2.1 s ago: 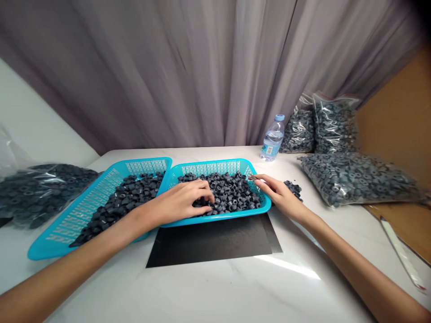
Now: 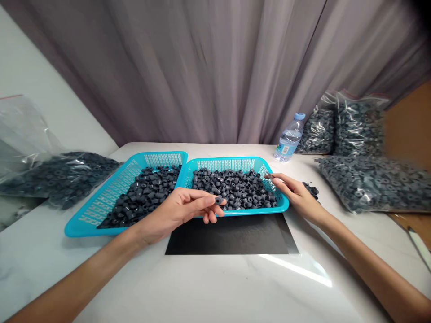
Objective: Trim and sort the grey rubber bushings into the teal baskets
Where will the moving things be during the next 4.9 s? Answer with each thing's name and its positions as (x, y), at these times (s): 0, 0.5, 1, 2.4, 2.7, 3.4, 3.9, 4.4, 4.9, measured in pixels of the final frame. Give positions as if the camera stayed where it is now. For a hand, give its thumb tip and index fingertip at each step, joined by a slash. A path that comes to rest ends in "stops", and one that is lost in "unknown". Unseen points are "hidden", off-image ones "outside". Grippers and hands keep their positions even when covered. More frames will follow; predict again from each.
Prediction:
grey rubber bushing: hidden hidden (231, 184) (226, 187) stops
left hand: (217, 198)/(224, 208) (167, 178)/(171, 171) (234, 186)/(231, 187) (227, 195)/(229, 185) (225, 191)/(230, 189) (226, 196)/(224, 189) (223, 190)/(225, 188) (223, 190)/(227, 185) (224, 193)/(227, 184)

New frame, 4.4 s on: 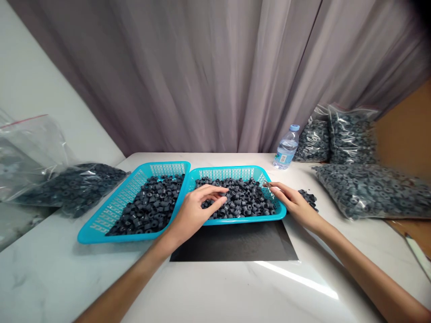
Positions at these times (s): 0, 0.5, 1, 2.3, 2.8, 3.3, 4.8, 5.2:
left hand: (226, 198)/(229, 193) (227, 200)/(230, 192) (227, 201)/(228, 193) (216, 181)/(215, 179) (231, 183)/(230, 185) (228, 200)/(228, 196) (178, 174)/(179, 172) (236, 181)/(238, 180)

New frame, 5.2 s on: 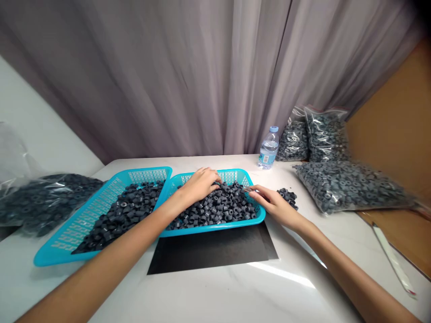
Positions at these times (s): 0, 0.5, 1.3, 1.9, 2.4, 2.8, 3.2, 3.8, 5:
grey rubber bushing: hidden (216, 189) (205, 210) (203, 206) (201, 208) (198, 213) (186, 199) hidden hidden
left hand: (221, 186)/(222, 185) (215, 191)/(215, 190) (204, 214)/(207, 208) (202, 207)/(209, 202) (202, 211)/(207, 206) (195, 207)/(207, 212) (180, 197)/(187, 200) (226, 189)/(224, 186) (213, 204)/(213, 201)

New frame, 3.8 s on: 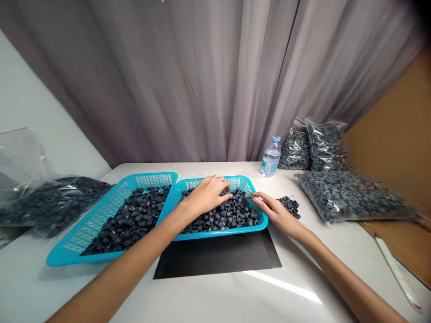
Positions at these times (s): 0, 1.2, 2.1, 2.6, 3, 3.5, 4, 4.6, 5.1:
grey rubber bushing: hidden (216, 208) (225, 204) (221, 218) (219, 221) (213, 213) (185, 196) hidden hidden
left hand: (230, 195)/(228, 192) (219, 210)/(218, 207) (228, 208)/(228, 211) (221, 223)/(219, 216) (219, 222)/(220, 217) (212, 208)/(218, 212) (186, 197)/(187, 194) (195, 188)/(194, 187) (235, 208)/(234, 206)

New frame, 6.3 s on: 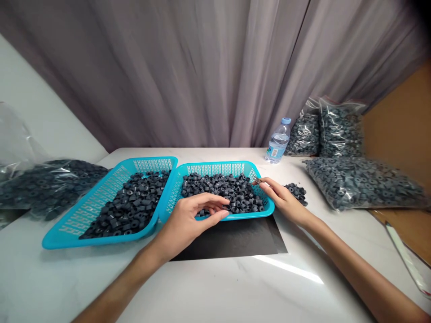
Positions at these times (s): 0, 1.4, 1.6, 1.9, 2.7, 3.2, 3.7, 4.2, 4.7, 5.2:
grey rubber bushing: hidden hidden (241, 190) (230, 191) (232, 202) (233, 198) (229, 197) (209, 178) hidden hidden
left hand: (228, 212)/(229, 205) (242, 195)/(240, 194) (245, 193)/(241, 195) (231, 192)/(230, 194) (233, 205)/(234, 202) (234, 203)/(234, 195) (228, 193)/(235, 194) (203, 180)/(205, 175) (191, 167)/(193, 169) (243, 187)/(241, 190)

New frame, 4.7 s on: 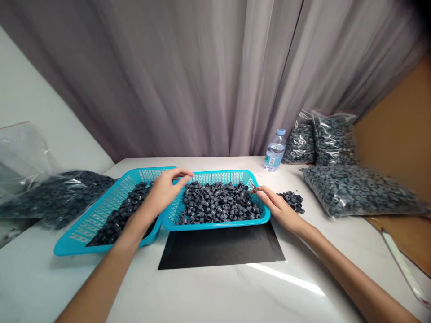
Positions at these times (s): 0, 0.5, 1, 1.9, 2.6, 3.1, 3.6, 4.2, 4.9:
teal plastic basket: (217, 201) (217, 201) (217, 201) (217, 201) (217, 201) (217, 201) (217, 201) (221, 192) (221, 191)
small metal clipper: (254, 190) (256, 187) (255, 188) (255, 190) (255, 191) (256, 191) (258, 188) (247, 207) (240, 214)
grey rubber bushing: hidden hidden (240, 195) (224, 210) (228, 214) stops
left hand: (194, 177)/(196, 178) (243, 195)/(242, 198) (245, 196)/(239, 198) (227, 215)/(227, 209) (228, 219)/(229, 211) (229, 221)/(229, 212) (233, 224)/(233, 217) (235, 222)/(232, 213) (232, 222)/(231, 211)
right hand: (260, 193)/(251, 194) (259, 191)/(250, 192) (260, 191)/(251, 193) (260, 193)/(251, 193) (260, 194)/(251, 193) (260, 194)/(252, 194) (261, 194)/(256, 190) (254, 208)/(241, 210) (250, 220)/(234, 211)

